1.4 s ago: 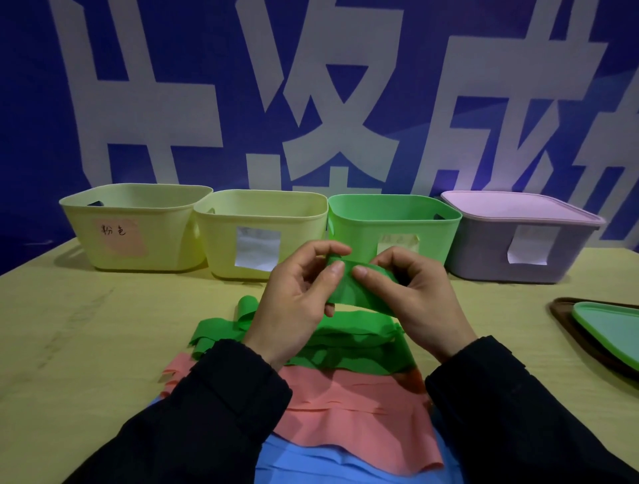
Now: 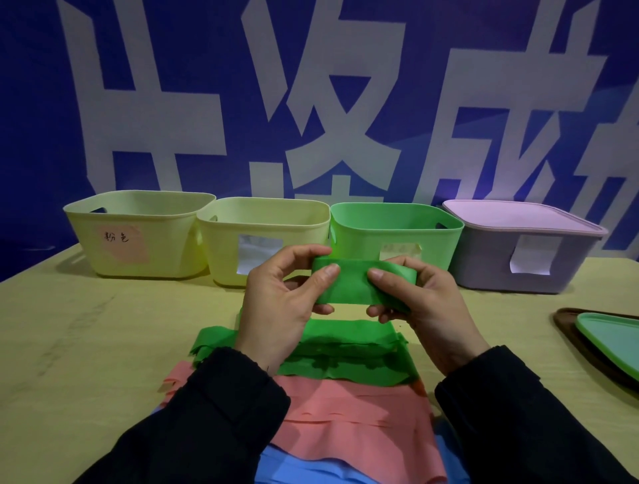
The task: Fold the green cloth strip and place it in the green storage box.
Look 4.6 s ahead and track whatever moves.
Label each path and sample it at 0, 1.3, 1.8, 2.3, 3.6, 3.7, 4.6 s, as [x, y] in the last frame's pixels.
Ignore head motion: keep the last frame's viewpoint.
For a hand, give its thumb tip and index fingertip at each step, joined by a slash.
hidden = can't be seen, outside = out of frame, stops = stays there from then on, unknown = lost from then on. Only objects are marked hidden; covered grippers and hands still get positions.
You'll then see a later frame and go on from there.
left hand: [333, 270]/[331, 253] [341, 273]/[343, 245] [345, 274]/[336, 253] [340, 268]/[348, 240] [347, 282]/[353, 255] [341, 277]/[351, 252] [353, 286]/[345, 275]
right hand: [372, 277]/[374, 272] [368, 278]/[364, 273] [369, 275]/[358, 268] [366, 280]/[357, 267] [369, 275]/[355, 272] [364, 281]/[353, 275] [361, 290]/[371, 283]

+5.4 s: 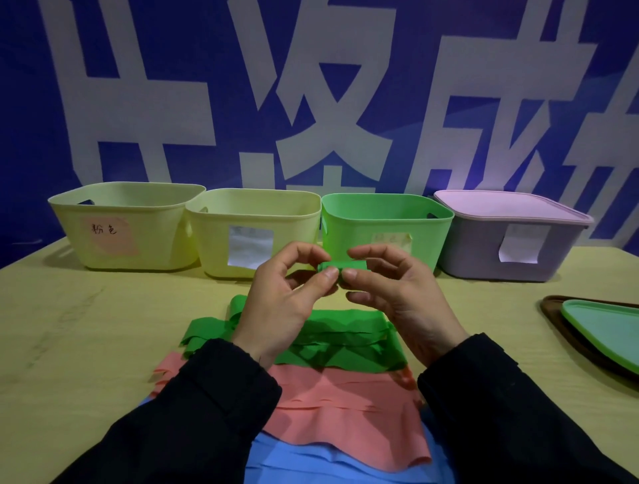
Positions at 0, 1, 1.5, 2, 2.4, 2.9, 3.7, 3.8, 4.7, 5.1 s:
green cloth strip: [342, 265] [347, 275] [340, 271] [350, 223] hidden hidden hidden hidden hidden hidden
green cloth strip: [237, 307] [237, 307] [237, 307] [237, 307] [237, 307] [262, 297] [312, 277] [317, 286] stops
left hand: [333, 271]/[330, 263] [333, 276]/[335, 267] [339, 278]/[334, 254] [343, 272]/[328, 231] [338, 271]/[333, 248] [258, 280]/[251, 276] [294, 249]/[302, 239] [293, 248]/[318, 246] [326, 253]/[330, 265] [328, 252]/[312, 270]
right hand: [346, 278]/[348, 259] [341, 290]/[354, 277] [352, 282]/[357, 273] [362, 222]/[374, 217] [367, 200]/[375, 195] [314, 290]/[316, 297] [330, 259]/[324, 237] [319, 266]/[319, 240] [330, 258]/[321, 264] [331, 257]/[324, 264]

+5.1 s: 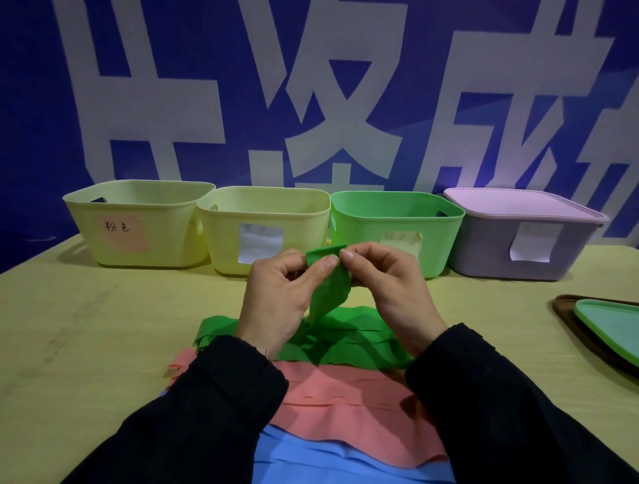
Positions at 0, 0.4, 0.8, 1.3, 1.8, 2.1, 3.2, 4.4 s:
green cloth strip: [330, 282] [331, 275] [326, 280] [331, 286] [334, 287] [333, 290] [330, 285] [333, 265]
left hand: [341, 250]/[324, 268] [324, 255]/[330, 256] [320, 253]/[323, 252] [314, 257]/[328, 250] [324, 260]/[330, 245] [321, 261]/[328, 252] [327, 263]/[327, 250] [325, 254]/[332, 254]
right hand: [343, 255]/[336, 262] [350, 248]/[333, 258] [336, 268]/[333, 246] [345, 260]/[337, 252] [340, 260]/[337, 241] [340, 264]/[331, 258] [340, 265]/[338, 241] [344, 256]/[338, 242]

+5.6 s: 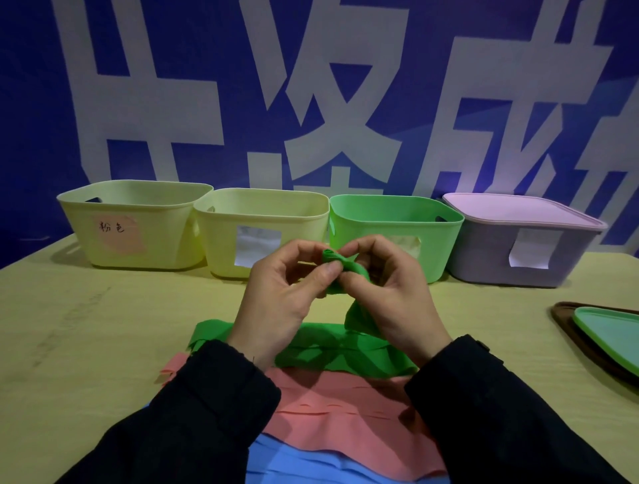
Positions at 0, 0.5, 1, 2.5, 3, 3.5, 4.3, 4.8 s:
green cloth strip: [351, 271] [362, 276] [354, 279] [358, 293] [350, 275] [347, 273] [349, 276] [349, 279]
left hand: [338, 268]/[337, 259] [330, 261]/[335, 241] [334, 268]/[326, 245] [340, 269]/[341, 240] [328, 260]/[330, 235] [330, 258]/[329, 233] [322, 255]/[315, 236] [333, 263]/[330, 237]
right hand: [334, 273]/[341, 258] [338, 271]/[341, 267] [347, 266]/[348, 262] [346, 266]/[345, 269] [340, 280]/[347, 277] [353, 266]/[364, 274] [363, 257]/[369, 271] [353, 268]/[359, 269]

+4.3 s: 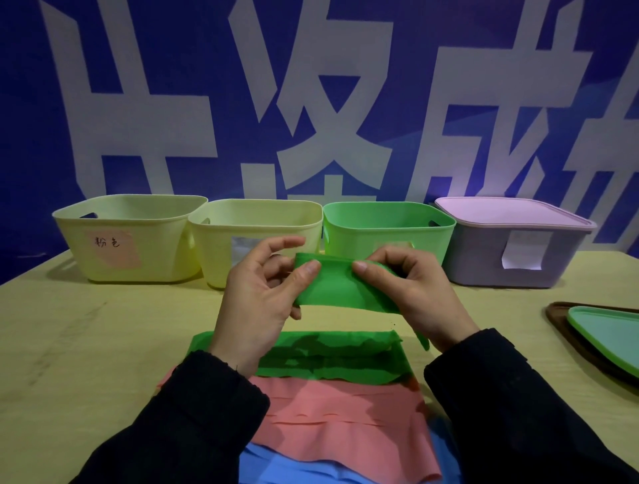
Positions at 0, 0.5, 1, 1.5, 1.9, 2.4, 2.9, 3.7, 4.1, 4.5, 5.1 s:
green cloth strip: [341, 284] [341, 287] [341, 285] [334, 284] [337, 280] [335, 276] [337, 274] [344, 261] [347, 265] [348, 270] [351, 269]
left hand: [314, 264]/[307, 246] [325, 272]/[322, 246] [323, 267]/[328, 248] [309, 259]/[323, 239] [308, 260]/[315, 236] [302, 259]/[307, 239] [310, 259]/[300, 242] [304, 259]/[291, 232] [303, 254]/[306, 225] [320, 267]/[308, 243] [318, 266]/[312, 246]
right hand: [355, 265]/[361, 278] [345, 276]/[351, 277] [341, 276]/[351, 280] [341, 277]/[350, 288] [345, 275]/[354, 285] [345, 276]/[357, 287] [355, 270]/[364, 277] [384, 253]/[378, 246] [382, 250]/[380, 250] [375, 254]/[372, 251] [375, 251]/[373, 254]

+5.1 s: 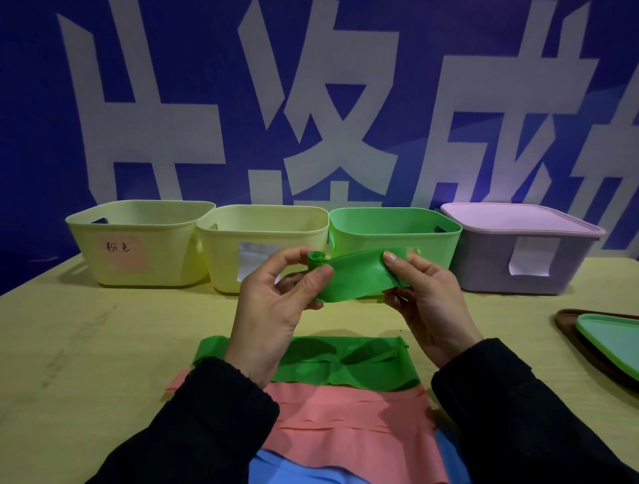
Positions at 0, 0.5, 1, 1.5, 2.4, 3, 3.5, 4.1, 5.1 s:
green cloth strip: [357, 275] [358, 278] [354, 279] [349, 280] [345, 286] [341, 286] [341, 288] [343, 290] [338, 285]
left hand: [325, 272]/[320, 253] [346, 282]/[339, 255] [331, 275]/[334, 251] [323, 276]/[333, 250] [337, 283]/[332, 255] [344, 286]/[340, 266] [338, 282]/[320, 266] [340, 283]/[331, 260] [324, 285]/[343, 264]
right hand: [382, 257]/[380, 260] [376, 260]/[370, 260] [373, 263]/[367, 263] [367, 266]/[357, 260] [353, 275]/[346, 276] [350, 280]/[350, 284] [355, 271]/[355, 277] [352, 277]/[352, 277] [346, 285]/[341, 283]

